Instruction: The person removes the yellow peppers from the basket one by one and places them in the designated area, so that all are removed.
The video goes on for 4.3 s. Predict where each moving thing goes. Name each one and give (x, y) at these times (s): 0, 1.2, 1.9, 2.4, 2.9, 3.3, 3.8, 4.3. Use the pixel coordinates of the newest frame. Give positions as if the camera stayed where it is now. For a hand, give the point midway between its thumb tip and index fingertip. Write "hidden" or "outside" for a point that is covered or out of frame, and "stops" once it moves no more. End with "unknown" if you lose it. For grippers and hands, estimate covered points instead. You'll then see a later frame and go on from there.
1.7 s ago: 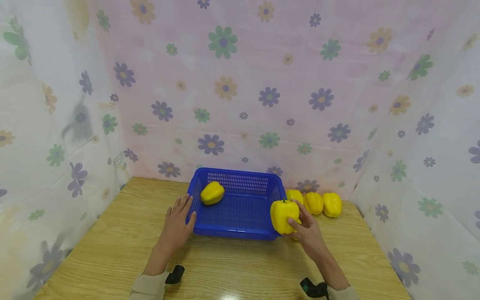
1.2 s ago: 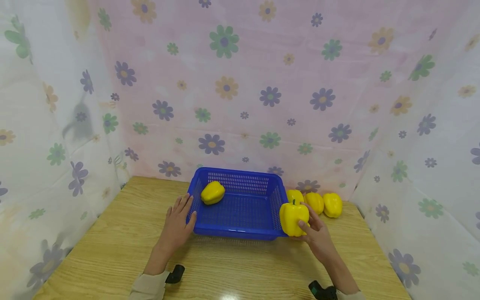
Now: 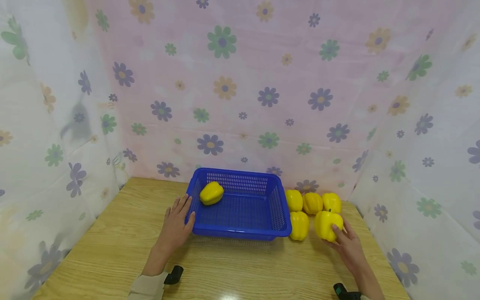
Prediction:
right hand: (342, 220) (329, 219) (327, 219) (329, 219) (334, 218) (323, 207) (296, 195) (273, 184)

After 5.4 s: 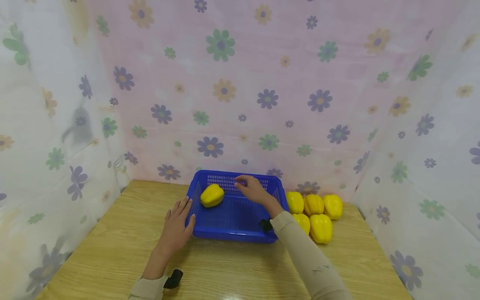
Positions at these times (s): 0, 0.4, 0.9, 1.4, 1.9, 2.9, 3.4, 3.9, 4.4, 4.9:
yellow bell pepper: (212, 196) (212, 196) (212, 196) (212, 196) (212, 196) (209, 198) (217, 199) (224, 200) (228, 208) (229, 209)
right hand: (239, 183) (234, 188) (229, 191) (226, 191) (223, 193) (217, 193) (222, 191) (227, 194) (230, 198) (230, 202)

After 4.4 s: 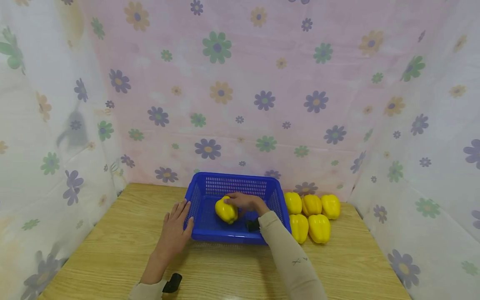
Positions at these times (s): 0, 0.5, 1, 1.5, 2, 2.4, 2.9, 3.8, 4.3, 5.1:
yellow bell pepper: (227, 210) (227, 211) (228, 212) (234, 212) (236, 207) (238, 206) (245, 203) (258, 213) (273, 221) (289, 225)
right hand: (228, 200) (229, 204) (229, 206) (233, 207) (237, 201) (241, 198) (250, 195) (265, 203) (281, 212) (299, 215)

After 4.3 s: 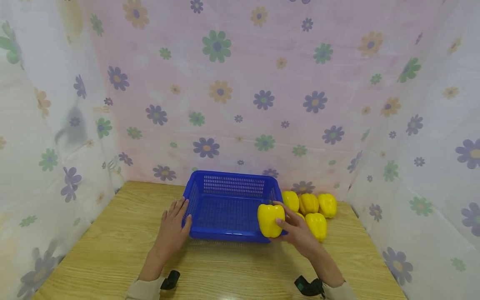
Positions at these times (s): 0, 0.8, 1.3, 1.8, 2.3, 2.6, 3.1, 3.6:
yellow bell pepper: (271, 220) (287, 224) (301, 228) (319, 229) (334, 225) (342, 224) (343, 230) (339, 230)
right hand: (279, 211) (297, 215) (312, 220) (331, 222) (346, 219) (355, 218) (352, 222) (349, 223)

